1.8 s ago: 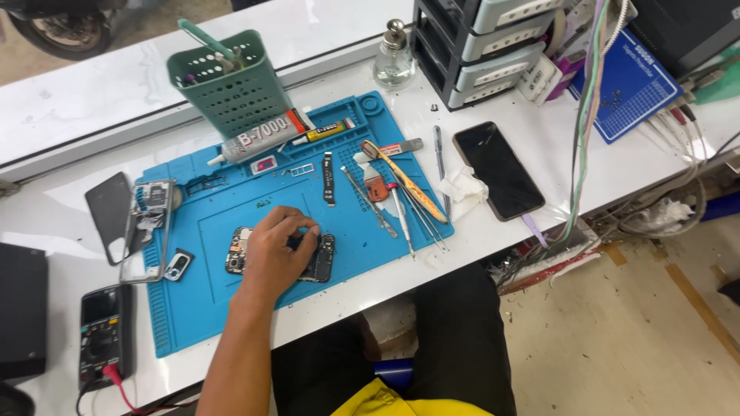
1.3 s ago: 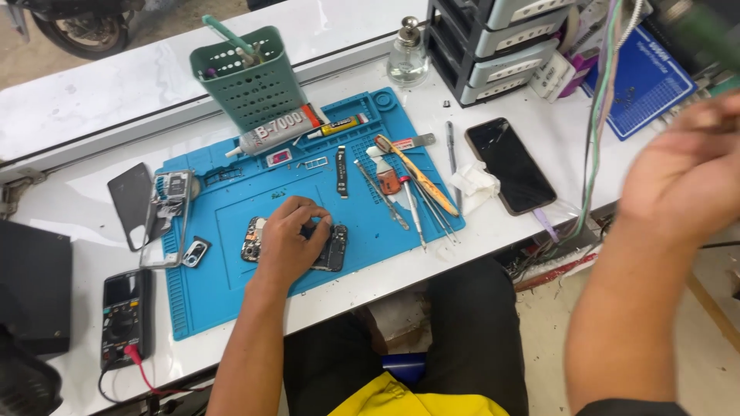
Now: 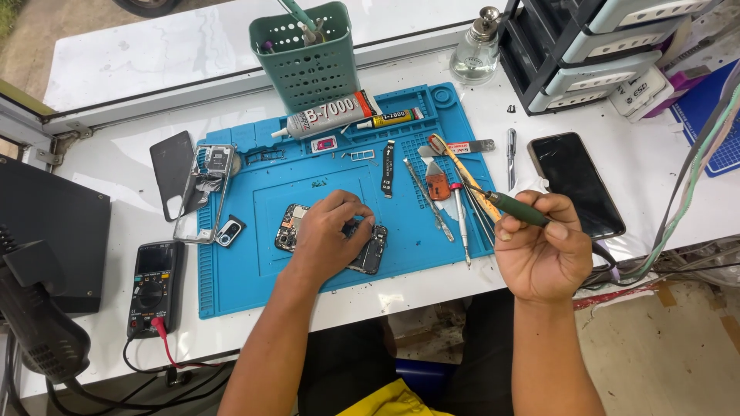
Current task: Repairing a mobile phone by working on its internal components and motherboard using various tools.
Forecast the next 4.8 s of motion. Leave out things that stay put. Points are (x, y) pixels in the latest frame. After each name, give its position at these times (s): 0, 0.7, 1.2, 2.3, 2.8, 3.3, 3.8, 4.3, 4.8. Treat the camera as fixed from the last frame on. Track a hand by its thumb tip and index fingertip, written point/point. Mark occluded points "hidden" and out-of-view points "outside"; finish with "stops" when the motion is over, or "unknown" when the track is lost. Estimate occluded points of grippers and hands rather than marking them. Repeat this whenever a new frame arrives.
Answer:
green-handled soldering iron: (530, 215) (531, 211) (563, 202) (565, 197) (604, 205) (634, 69) (650, 81) (653, 105) (664, 186)
grey plastic drawer: (657, 10) (657, 10) (657, 10) (657, 10) (657, 10) (661, 3) (683, 31) (702, 44) (699, 58)
left hand: (372, 216)/(372, 216) (372, 216)/(371, 216) (373, 216)/(373, 217) (373, 216)/(374, 217) (374, 219)/(373, 215) (373, 219)/(371, 213) (375, 219)/(374, 212) (374, 220)/(373, 214) (380, 203)/(377, 201)
right hand: (550, 228)/(544, 206) (552, 220)/(539, 200) (588, 201)/(570, 205) (590, 198)/(571, 202) (641, 189)/(639, 179) (672, 50)/(685, 14) (695, 50)/(702, 28) (697, 74)/(703, 53) (715, 145)/(723, 126)

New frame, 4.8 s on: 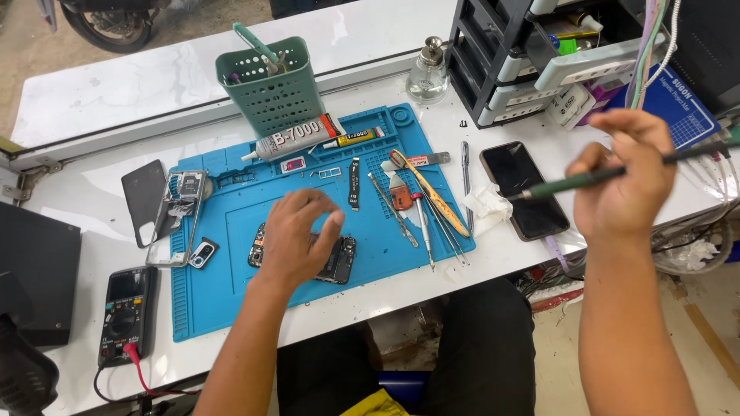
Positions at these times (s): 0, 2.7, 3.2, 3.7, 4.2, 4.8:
green-handled soldering iron: (578, 181) outside outside outside (729, 333) (720, 333)
right hand: (611, 144)/(613, 128) outside outside outside outside outside

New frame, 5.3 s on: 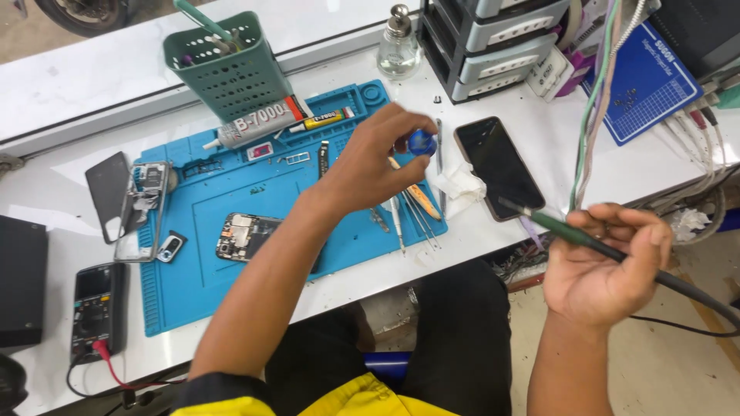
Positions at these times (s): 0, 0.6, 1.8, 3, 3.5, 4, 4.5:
green-handled soldering iron: (578, 237) (442, 168) (406, 191) (442, 141) (425, 199) (399, 224) (367, 202)
small blue solder paste jar: (421, 143) (350, 200) (358, 222) (344, 209) (345, 235) stops
round blue jar lid: hidden (370, 199) (374, 222) (387, 163) stops
left hand: (426, 156)/(435, 136) (366, 214)/(367, 181) (355, 207)/(382, 213) (357, 222)/(356, 195) (355, 254)/(351, 228) (314, 209)/(318, 192) (295, 177)/(292, 163)
right hand: (651, 230)/(623, 220) (472, 190)/(443, 181) (374, 233)/(376, 201) (425, 174)/(406, 145) (430, 213)/(454, 204) (396, 223)/(412, 189) (370, 186)/(372, 159)

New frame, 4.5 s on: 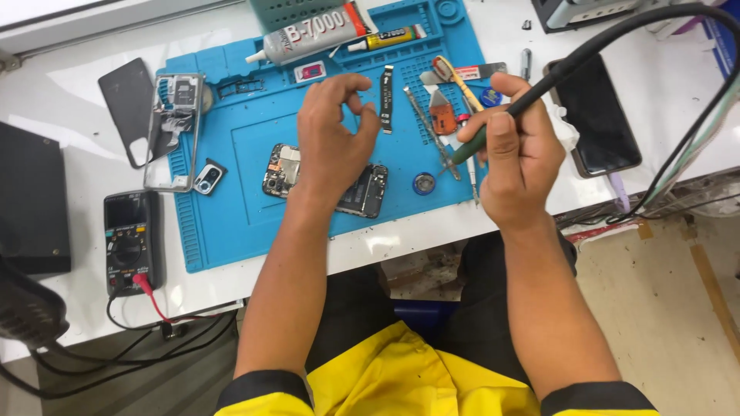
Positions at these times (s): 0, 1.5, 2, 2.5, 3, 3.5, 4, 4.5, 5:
green-handled soldering iron: (481, 139) (465, 158) (469, 157) stops
left hand: (369, 103)/(370, 84) (367, 103)/(369, 87) (387, 130)/(395, 93) (380, 129)/(390, 89) stops
right hand: (500, 117)/(490, 84) (471, 155)/(458, 137) (476, 154)/(465, 135) (473, 154)/(462, 135) (475, 155)/(461, 137) (472, 157)/(459, 138) (470, 159)/(457, 138) (469, 158)/(456, 139) (477, 157)/(465, 137)

